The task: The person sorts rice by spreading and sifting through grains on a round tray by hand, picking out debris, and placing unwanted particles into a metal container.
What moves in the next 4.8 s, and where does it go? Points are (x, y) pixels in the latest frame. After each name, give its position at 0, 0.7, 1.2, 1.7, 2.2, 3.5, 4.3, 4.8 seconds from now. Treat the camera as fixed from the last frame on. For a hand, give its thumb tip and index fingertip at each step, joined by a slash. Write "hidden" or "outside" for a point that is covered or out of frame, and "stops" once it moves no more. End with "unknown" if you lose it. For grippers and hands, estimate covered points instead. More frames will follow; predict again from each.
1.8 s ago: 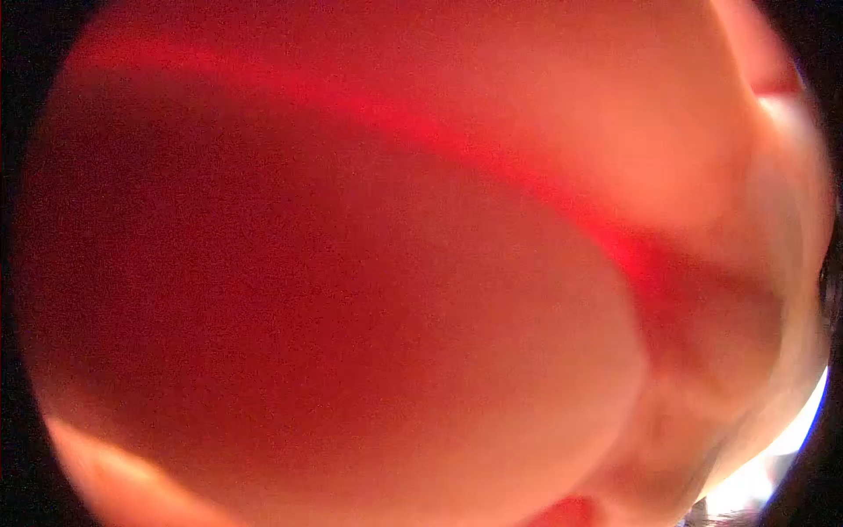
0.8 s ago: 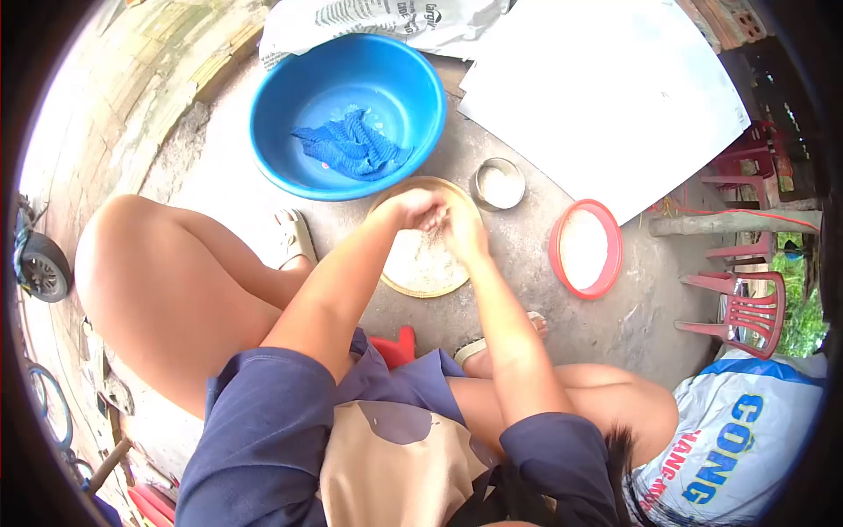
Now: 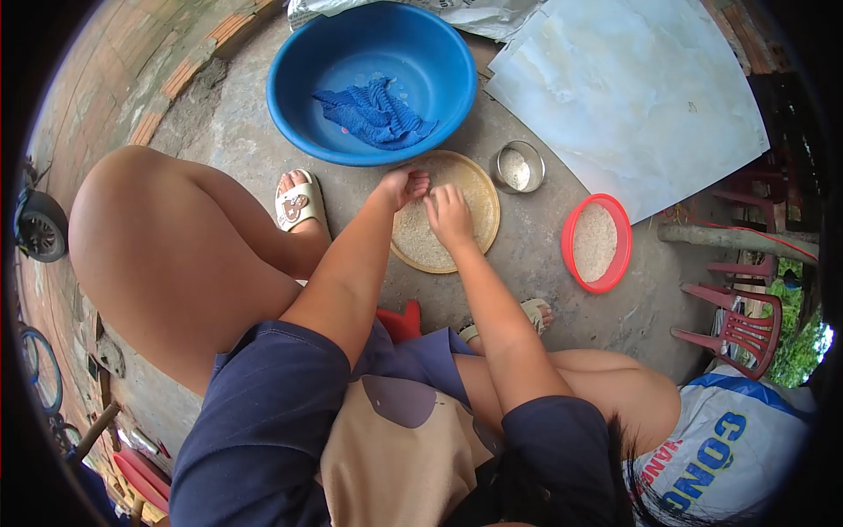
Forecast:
left hand: (411, 166)/(423, 174) (417, 161)/(429, 168) (413, 160)/(425, 167) (421, 160)/(431, 167) (443, 160)/(451, 165) (447, 175)/(446, 168) (499, 191)/(499, 186) (488, 205)/(493, 200)
right hand: (427, 204)/(431, 194) (429, 176)/(430, 171) (451, 212)/(455, 205) (438, 241)/(441, 233) (435, 177)/(439, 168) (534, 152)/(539, 151) (517, 190)/(502, 188) (517, 198)/(507, 202)

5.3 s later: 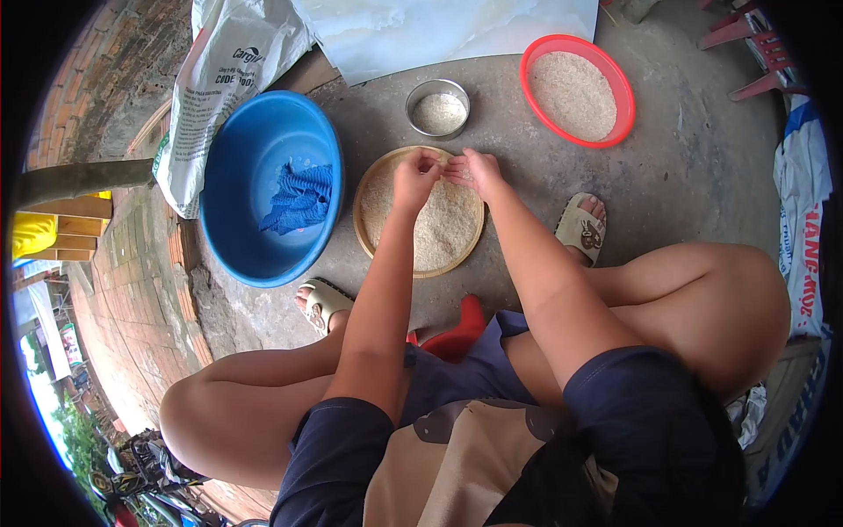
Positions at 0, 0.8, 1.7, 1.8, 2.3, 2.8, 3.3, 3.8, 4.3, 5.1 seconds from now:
left hand: (441, 165)/(435, 159) (445, 190)/(444, 185) (458, 208)/(458, 203) (451, 193)/(450, 188) (463, 185)/(461, 176) (456, 235)/(459, 228) (456, 180)/(456, 170) (425, 211)/(421, 188) stops
right hand: (466, 147)/(451, 159) (467, 147)/(452, 160) (465, 154)/(457, 166) (465, 153)/(453, 165) (464, 155)/(457, 165) (463, 157)/(463, 167) (449, 152)/(443, 160) (438, 128)/(448, 138) (450, 88)/(439, 96) (432, 124)/(424, 126)

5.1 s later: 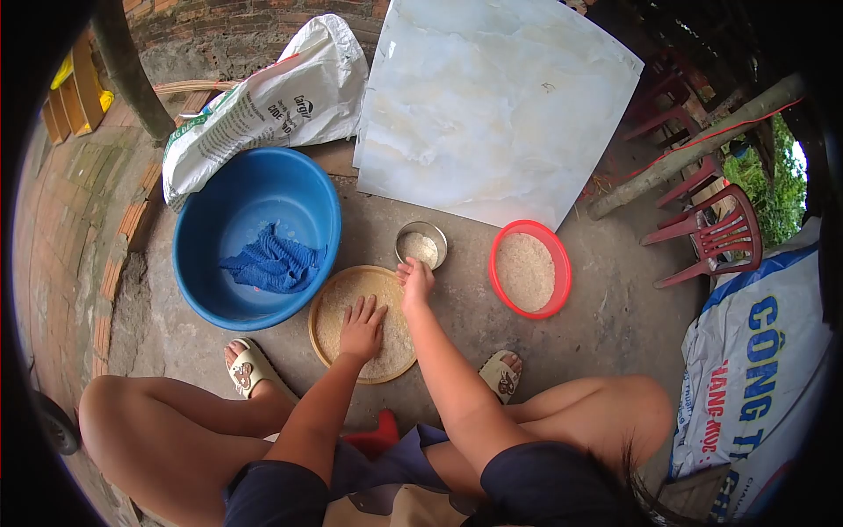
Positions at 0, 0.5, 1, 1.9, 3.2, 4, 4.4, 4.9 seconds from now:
left hand: (379, 327)/(384, 307) (366, 298)/(369, 293) (356, 296)/(366, 297) (334, 289)/(344, 291) stops
right hand: (417, 260)/(407, 258) (386, 319)/(388, 311) (360, 306)/(361, 305) (347, 304)/(347, 296) (398, 304)/(398, 302) (388, 302)/(387, 296) (386, 288)/(386, 286) (373, 308)/(371, 296)

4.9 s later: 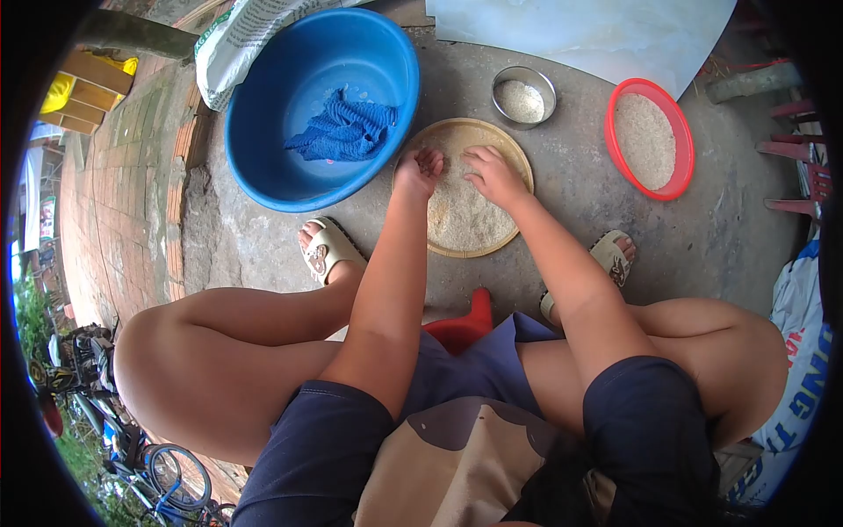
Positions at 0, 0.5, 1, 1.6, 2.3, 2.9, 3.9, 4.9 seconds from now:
left hand: (415, 151)/(430, 147) (424, 150)/(438, 148) (405, 152)/(417, 147) (412, 147)/(422, 144) (414, 142)/(430, 138) (415, 146)/(428, 144) (459, 95)/(460, 97) (480, 223)/(487, 214)
right hand: (468, 169)/(465, 154) (448, 154)/(448, 151) (453, 174)/(452, 169) (453, 177)/(448, 168) (440, 156)/(439, 148) (436, 147)/(441, 146) (508, 95)/(492, 85) (470, 139)/(471, 145)

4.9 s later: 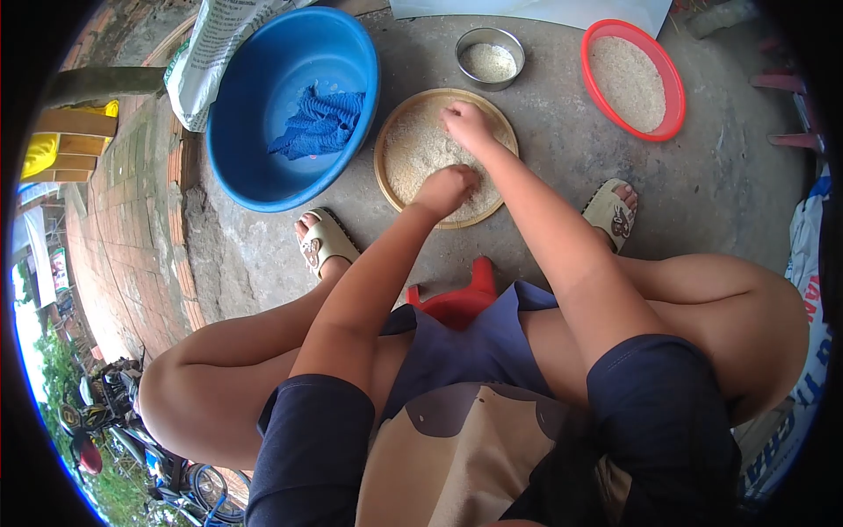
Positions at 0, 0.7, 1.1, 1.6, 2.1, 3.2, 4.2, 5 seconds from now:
left hand: (466, 192)/(473, 183) (477, 184)/(483, 172) (468, 201)/(474, 195) (473, 153)/(478, 142) (484, 198)/(488, 191) (434, 149)/(418, 124) (433, 109)/(443, 111) (434, 118)/(450, 123)
right hand: (441, 110)/(444, 116) (480, 113)/(465, 122) (483, 117)/(464, 129) (475, 113)/(464, 121) (487, 110)/(474, 117) (501, 23)/(492, 31) (442, 125)/(442, 120) (439, 166)/(436, 162)

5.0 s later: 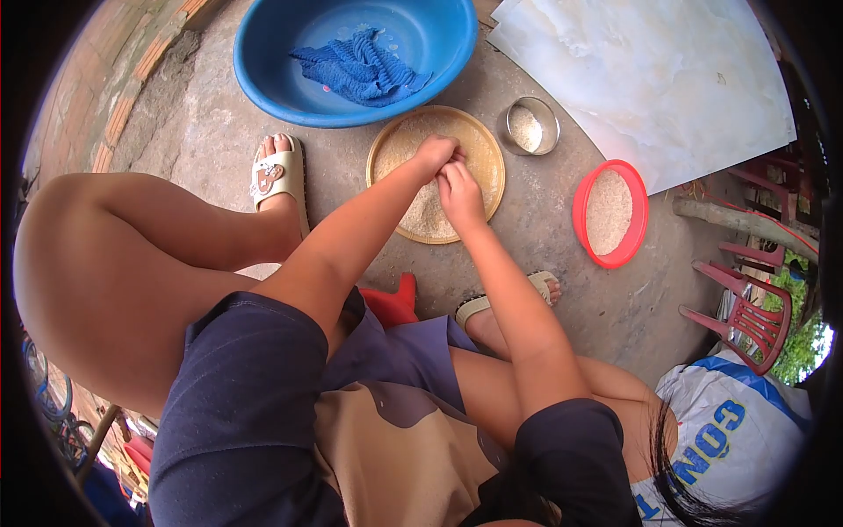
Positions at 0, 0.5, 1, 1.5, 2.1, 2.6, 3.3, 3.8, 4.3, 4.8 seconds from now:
round woven tray of rice: (436, 174) (436, 174) (436, 174) (435, 175) (461, 180) (466, 190) (435, 178) (465, 190) (451, 183) (447, 180)
left hand: (456, 140)/(464, 153) (431, 117)/(448, 127) (456, 132)/(469, 139) (491, 103)/(485, 100) (412, 141)/(404, 133) (420, 148)/(415, 139) (399, 139)/(394, 129) (432, 149)/(425, 139) (416, 144)/(411, 134) (444, 136)/(449, 124)
right hand: (439, 182)/(440, 177) (431, 225)/(434, 219) (465, 159)/(473, 149) (499, 187)/(505, 188) (519, 191)/(523, 191) (526, 199)/(528, 199) (505, 195)/(511, 193) (526, 208)/(531, 209) (519, 196)/(522, 199) (516, 194)/(521, 197)

